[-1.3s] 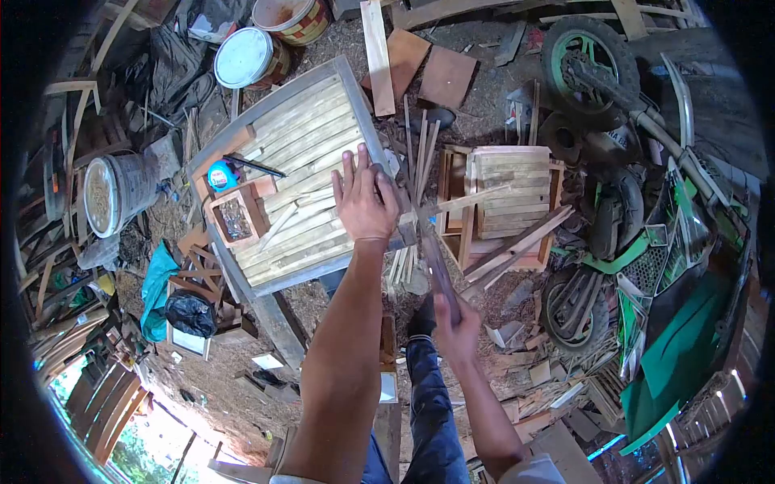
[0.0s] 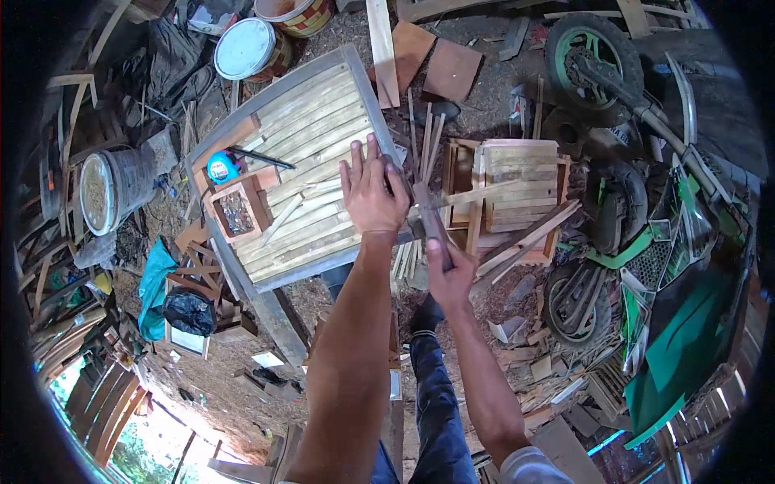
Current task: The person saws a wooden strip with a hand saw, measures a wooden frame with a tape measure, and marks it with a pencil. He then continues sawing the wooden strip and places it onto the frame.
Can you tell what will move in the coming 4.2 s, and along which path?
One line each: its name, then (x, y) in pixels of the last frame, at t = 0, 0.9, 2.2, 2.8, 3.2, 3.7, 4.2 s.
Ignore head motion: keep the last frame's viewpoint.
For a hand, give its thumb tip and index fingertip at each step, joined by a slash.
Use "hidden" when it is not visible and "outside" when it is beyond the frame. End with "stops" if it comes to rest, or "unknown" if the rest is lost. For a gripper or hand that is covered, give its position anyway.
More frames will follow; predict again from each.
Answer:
hand saw with wooden handle: (424, 203) (422, 214) (441, 216) (443, 233) (438, 233) (436, 227) (425, 231)
long thin wooden strip: (454, 200) (453, 214) (465, 214) (451, 224) (444, 214) (440, 207) (447, 198)
left hand: (388, 167)/(379, 145) (397, 208)/(389, 211) (408, 244)/(400, 248) (394, 236)/(390, 218) (392, 232)/(387, 222) (396, 223)/(387, 201) (412, 208)/(389, 166)
right hand: (429, 240)/(432, 249) (425, 251)/(425, 261) (453, 274)/(446, 284) (458, 295)/(449, 309) (450, 294)/(446, 308) (447, 285)/(447, 300) (434, 289)/(442, 299)

